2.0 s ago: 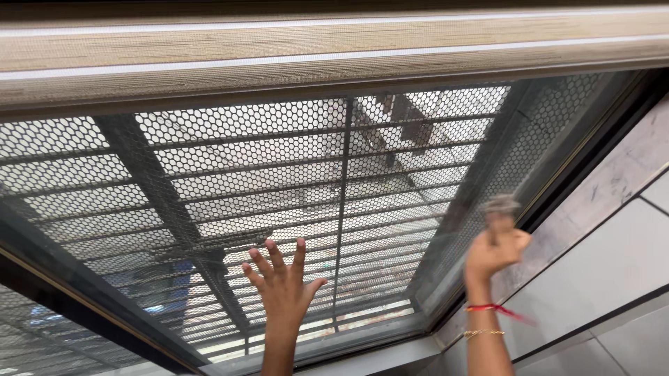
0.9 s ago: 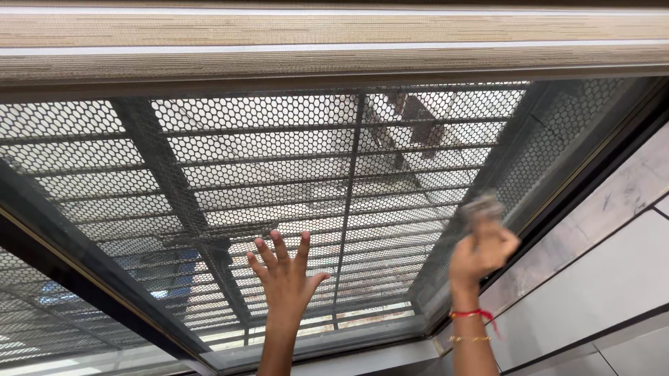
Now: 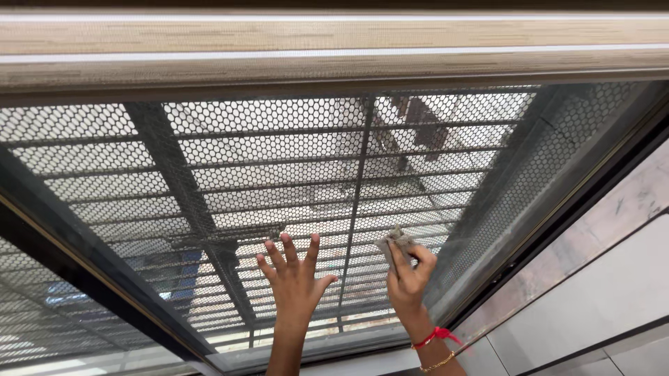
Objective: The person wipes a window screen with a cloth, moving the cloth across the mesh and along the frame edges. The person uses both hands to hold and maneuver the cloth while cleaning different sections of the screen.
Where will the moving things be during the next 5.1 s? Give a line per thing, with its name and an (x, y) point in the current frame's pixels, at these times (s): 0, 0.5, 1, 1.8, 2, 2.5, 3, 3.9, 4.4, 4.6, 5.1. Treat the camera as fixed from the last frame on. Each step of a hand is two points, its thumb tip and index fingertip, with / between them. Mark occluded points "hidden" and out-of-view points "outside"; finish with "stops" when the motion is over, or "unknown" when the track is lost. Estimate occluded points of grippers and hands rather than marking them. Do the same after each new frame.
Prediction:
grey cleaning cloth: (396, 247) (413, 222) (468, 217) (509, 211) (453, 238) (433, 237) (459, 238) (532, 209) (542, 199) (473, 235) (437, 245)
right hand: (390, 261)/(391, 242) (395, 241)/(404, 221) (447, 236)/(456, 228) (489, 232)/(496, 211) (451, 259)/(443, 241) (431, 254)/(426, 241) (463, 251)/(460, 237) (519, 234)/(519, 213) (525, 220)/(531, 201) (469, 252)/(468, 233) (435, 245)/(435, 236)

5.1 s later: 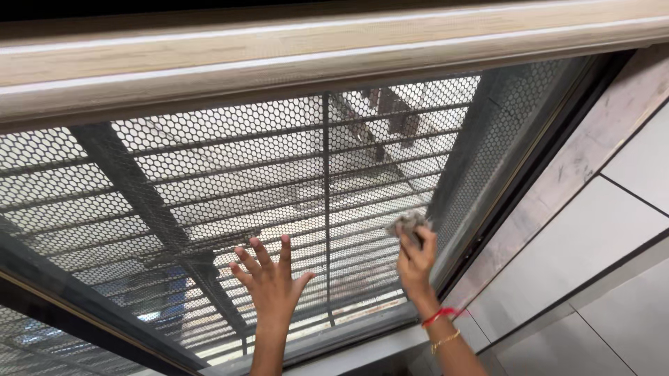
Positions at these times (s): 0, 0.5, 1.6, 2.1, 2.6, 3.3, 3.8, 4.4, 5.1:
grey cleaning cloth: (409, 227) (382, 226) (322, 237) (328, 225) (338, 221) (321, 250) (430, 223) (445, 221) (378, 224)
left hand: (315, 274)/(283, 239) (314, 275)/(281, 241) (313, 275)/(285, 241) (313, 276)/(283, 243) (312, 277)/(284, 242) (310, 274)/(282, 238) (363, 280)/(351, 245) (361, 271)/(362, 243) (376, 272)/(347, 247)
right hand: (408, 228)/(406, 218) (382, 235)/(381, 224) (323, 243)/(313, 242) (333, 233)/(322, 226) (339, 233)/(334, 228) (333, 258)/(324, 254) (429, 234)/(423, 223) (445, 229)/(444, 220) (389, 235)/(382, 224)

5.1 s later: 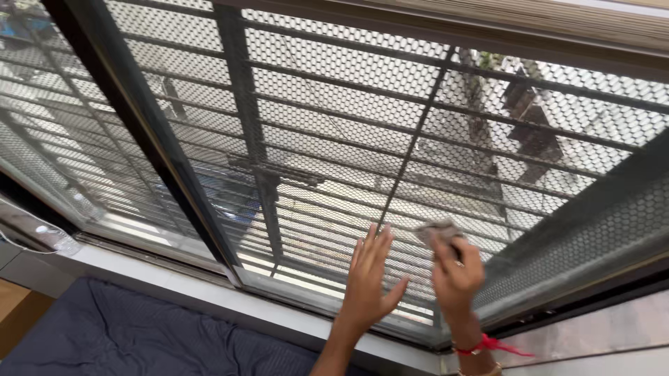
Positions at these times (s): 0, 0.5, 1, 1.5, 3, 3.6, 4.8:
grey cleaning cloth: (439, 234) (350, 211) (300, 181) (295, 191) (217, 149) (209, 143) (174, 144)
left hand: (406, 278)/(391, 236) (340, 251)/(321, 218) (286, 183)/(272, 173) (304, 212)/(298, 196) (213, 150)/(206, 144) (239, 165)/(219, 143) (186, 152)/(180, 132)
right hand: (444, 252)/(442, 235) (348, 230)/(356, 211) (300, 233)/(318, 200) (304, 230)/(311, 206) (305, 236)/(313, 211) (306, 238)/(313, 213) (304, 239)/(322, 207)

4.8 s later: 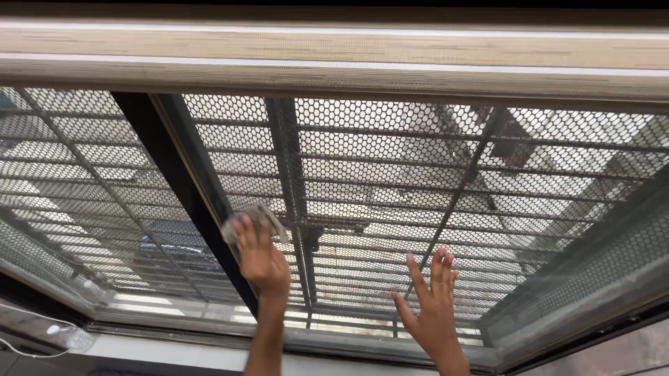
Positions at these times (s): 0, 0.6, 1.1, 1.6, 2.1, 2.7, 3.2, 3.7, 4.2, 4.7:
grey cleaning cloth: (254, 226) (263, 216) (348, 227) (350, 235) (312, 229) (284, 234) (257, 212) (341, 221) (254, 202) (300, 221)
left hand: (263, 230)/(261, 213) (263, 225)/(256, 211) (340, 231)/(345, 221) (352, 241)/(351, 229) (316, 236)/(311, 224) (283, 240)/(276, 225) (263, 220)/(263, 203) (356, 236)/(352, 218) (274, 219)/(261, 203) (301, 228)/(299, 218)

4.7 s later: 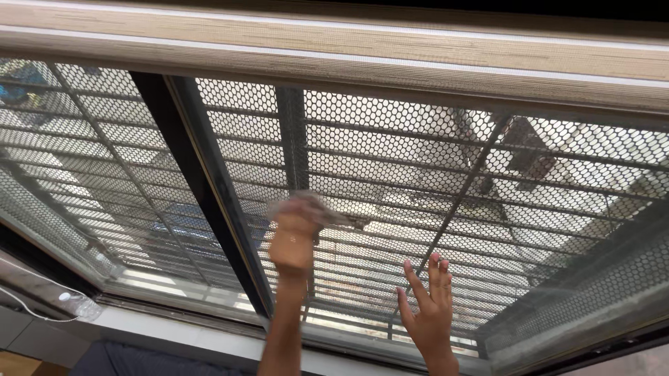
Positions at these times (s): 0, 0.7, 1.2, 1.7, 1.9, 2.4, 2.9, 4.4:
grey cleaning cloth: (303, 210) (377, 248) (246, 205) (385, 239) (270, 206) (322, 216) (273, 211) (294, 225)
left hand: (303, 217)/(302, 207) (374, 265)/(377, 251) (266, 215)/(269, 211) (380, 251)/(385, 242) (281, 223)/(280, 207) (329, 235)/(323, 218) (279, 223)/(279, 212) (311, 238)/(316, 237)
right hand: (400, 289)/(406, 264) (400, 288)/(413, 263) (397, 289)/(405, 261) (405, 289)/(409, 264) (406, 291)/(411, 265) (402, 293)/(407, 271) (444, 298)/(447, 282) (450, 303)/(471, 278)

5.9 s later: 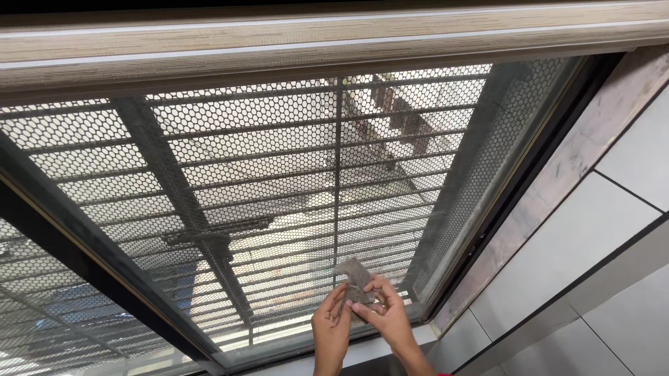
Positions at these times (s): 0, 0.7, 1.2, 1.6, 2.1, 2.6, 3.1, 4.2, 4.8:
grey cleaning cloth: (359, 284) (347, 299) (331, 314) (324, 312) (325, 316) (323, 315) (318, 321) (323, 325) (320, 328)
left hand: (351, 303)/(345, 284) (331, 307)/(333, 303) (288, 313)/(293, 311) (268, 324)/(266, 314) (276, 324)/(271, 311) (273, 324)/(266, 316) (263, 324)/(253, 321) (257, 325)/(255, 321) (251, 328)/(252, 325)
right hand: (359, 306)/(367, 291) (367, 293)/(361, 299) (376, 294)/(365, 291) (377, 298)/(375, 292) (376, 296)/(368, 297) (379, 292)/(374, 287) (371, 294)/(367, 292) (384, 291)/(376, 290) (382, 292)/(379, 297)

